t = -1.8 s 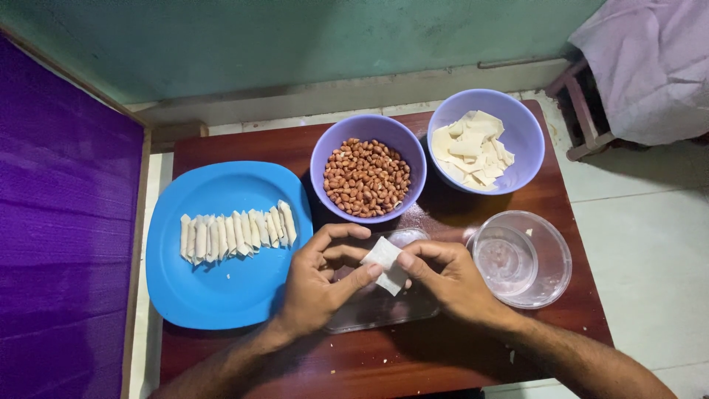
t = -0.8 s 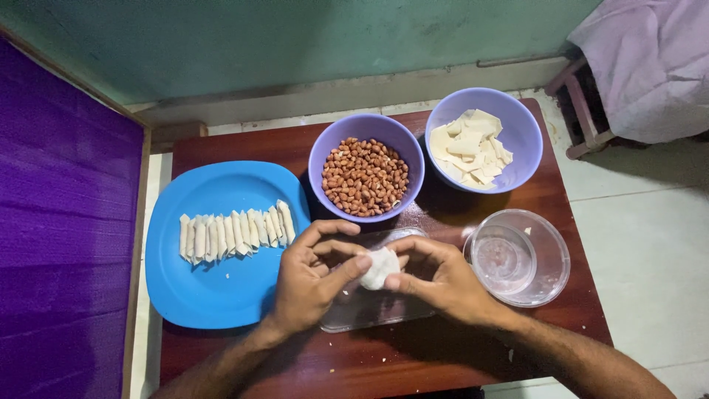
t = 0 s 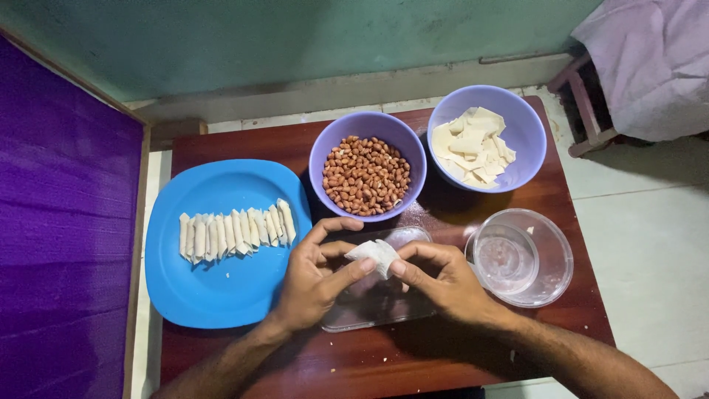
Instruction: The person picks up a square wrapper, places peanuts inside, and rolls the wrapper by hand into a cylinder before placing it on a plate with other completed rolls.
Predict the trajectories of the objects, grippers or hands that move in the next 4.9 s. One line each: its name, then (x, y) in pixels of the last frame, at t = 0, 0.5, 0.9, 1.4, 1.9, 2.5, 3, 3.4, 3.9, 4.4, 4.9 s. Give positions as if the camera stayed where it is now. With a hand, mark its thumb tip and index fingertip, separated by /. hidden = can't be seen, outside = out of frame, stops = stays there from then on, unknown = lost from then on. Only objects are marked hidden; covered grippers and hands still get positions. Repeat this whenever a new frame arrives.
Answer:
square white wrapper: (374, 256) (377, 261) (379, 263) (381, 266) (382, 272) (489, 190) (508, 113) (514, 115) (501, 121) (539, 98) hidden
left hand: (371, 266)/(363, 229) (377, 276)/(369, 233) (372, 263)/(364, 233) (381, 278)/(373, 240) (385, 278)/(383, 273) (411, 275)/(404, 270) (461, 130)/(463, 126) (456, 135)/(451, 130) (459, 130)/(454, 131) (490, 119)/(484, 122) (484, 114)/(480, 115)
right hand: (394, 267)/(389, 275) (399, 259)/(392, 268) (410, 247)/(392, 268) (399, 262)/(394, 265) (397, 275)/(396, 269) (499, 184)/(500, 176) (507, 115)/(506, 100) (512, 119)/(506, 107) (504, 124)/(499, 113) (543, 106)/(539, 95) (522, 134)/(510, 128)

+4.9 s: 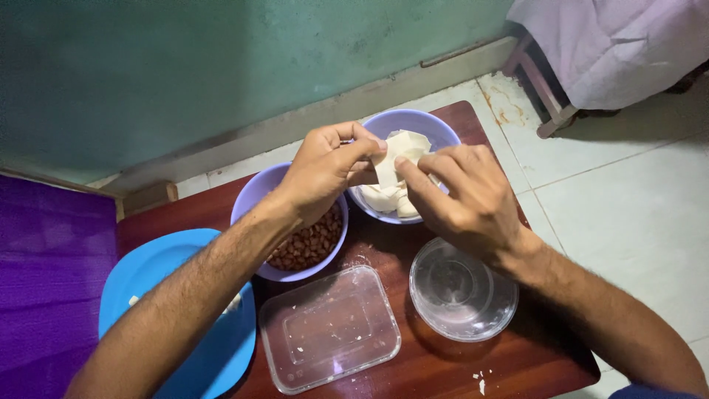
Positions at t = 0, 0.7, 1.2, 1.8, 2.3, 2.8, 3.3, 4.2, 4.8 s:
square white wrapper: hidden hidden (415, 163) (419, 163) (423, 185) (414, 191) (360, 232) (327, 341) (319, 338)
left hand: (384, 149)/(384, 150) (389, 152)/(388, 152) (390, 153)/(389, 154) (386, 159)/(387, 157) (395, 183)/(402, 168) (404, 199)/(401, 183) (350, 235)/(342, 205) (310, 349)/(306, 335) (295, 349)/(298, 357)
right hand: (416, 169)/(401, 167) (423, 178)/(408, 173) (427, 172)/(407, 170) (424, 176)/(408, 175) (428, 183)/(418, 170) (425, 186)/(421, 173) (375, 234)/(363, 198) (362, 326)/(346, 322) (361, 328)/(345, 322)

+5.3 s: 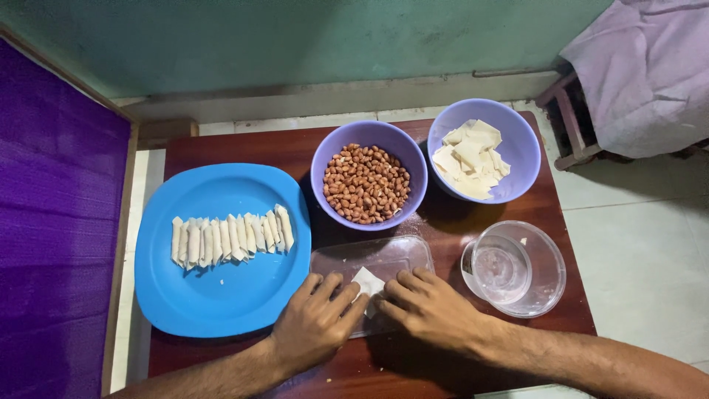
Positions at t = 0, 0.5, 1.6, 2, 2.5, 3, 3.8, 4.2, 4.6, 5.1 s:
left hand: (356, 299)/(364, 293) (368, 308)/(366, 301) (349, 203)/(342, 178) (362, 200)/(356, 165) (351, 177)/(357, 166) (351, 179)/(354, 170) (349, 186)/(355, 174) (348, 190)/(353, 182) (352, 193)/(353, 187) (353, 195)/(351, 186)
right hand: (394, 306)/(380, 298) (399, 308)/(378, 293) (368, 194)/(360, 173) (388, 161)/(378, 149) (389, 166)/(376, 160) (376, 158)/(362, 152) (368, 159)/(356, 154) (370, 160)/(356, 156) (370, 157)/(360, 153) (364, 154)/(370, 155)

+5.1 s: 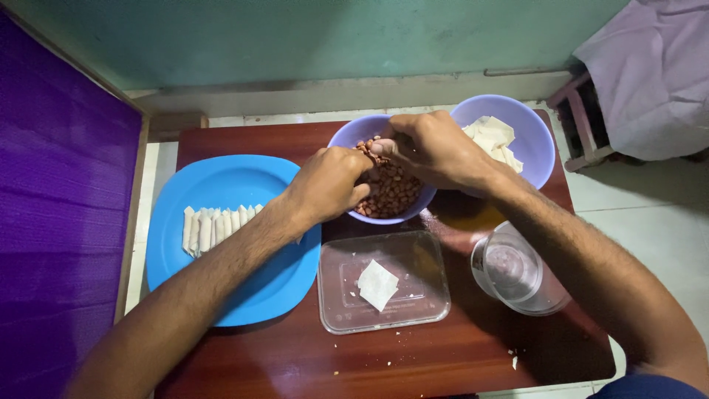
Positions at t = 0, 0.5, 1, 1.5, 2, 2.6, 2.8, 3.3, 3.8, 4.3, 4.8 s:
left hand: (366, 188)/(364, 180) (371, 196)/(362, 164) (369, 206)/(376, 141) (371, 211)/(378, 127) (360, 198)/(370, 128) (352, 199)/(358, 166) (359, 205)/(361, 172) (361, 203)/(361, 171) (365, 182)/(367, 161) (369, 174)/(371, 150) (362, 180)/(368, 169)
right hand: (380, 147)/(385, 148) (406, 178)/(397, 162) (387, 207)/(367, 161) (389, 183)/(364, 161) (388, 158)/(373, 156) (386, 150)/(376, 150) (388, 147)/(381, 146) (393, 151)/(385, 152) (399, 149)/(386, 150) (412, 145)/(382, 136) (399, 164)/(388, 164)

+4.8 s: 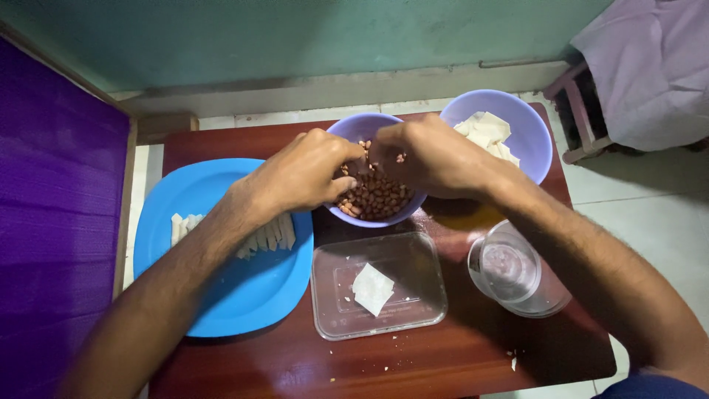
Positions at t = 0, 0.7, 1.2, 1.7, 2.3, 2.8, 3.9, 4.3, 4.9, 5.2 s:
left hand: (352, 182)/(359, 171) (355, 169)/(366, 166) (355, 175)/(367, 169) (369, 178)/(371, 175) (344, 156)/(346, 155) (343, 165)/(345, 159) (361, 194)/(372, 127) (359, 177)/(366, 124) (348, 177)/(356, 138) (340, 181)/(356, 137)
right hand: (390, 165)/(378, 165) (380, 196)/(389, 191) (397, 173)/(389, 164) (388, 164)/(381, 160) (378, 206)/(353, 177) (377, 173)/(361, 161) (370, 190)/(369, 144) (379, 161)/(361, 142) (381, 157)/(361, 148) (383, 154)/(367, 150)

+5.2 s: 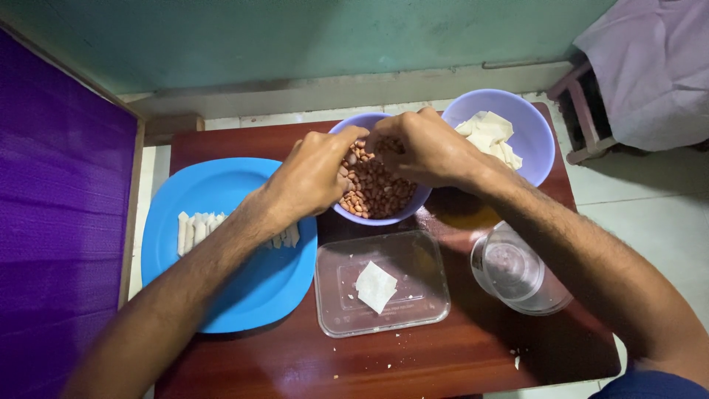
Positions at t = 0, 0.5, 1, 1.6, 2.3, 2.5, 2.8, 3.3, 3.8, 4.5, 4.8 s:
left hand: (344, 180)/(360, 137) (347, 184)/(365, 145) (352, 180)/(379, 142) (350, 185)/(368, 155) (381, 198)/(391, 160) (376, 189)/(381, 157) (358, 193)/(356, 187) (370, 271)/(372, 260) (368, 312)/(372, 305) (379, 313)/(375, 310) (380, 313)/(376, 309)
right hand: (386, 153)/(371, 150) (386, 154)/(377, 152) (369, 195)/(362, 189) (365, 196)/(372, 189) (424, 169)/(419, 168) (423, 173)/(419, 170) (391, 204)/(389, 196) (407, 204)/(398, 197) (394, 315)/(394, 305) (387, 307)/(378, 303) (387, 309)/(383, 306)

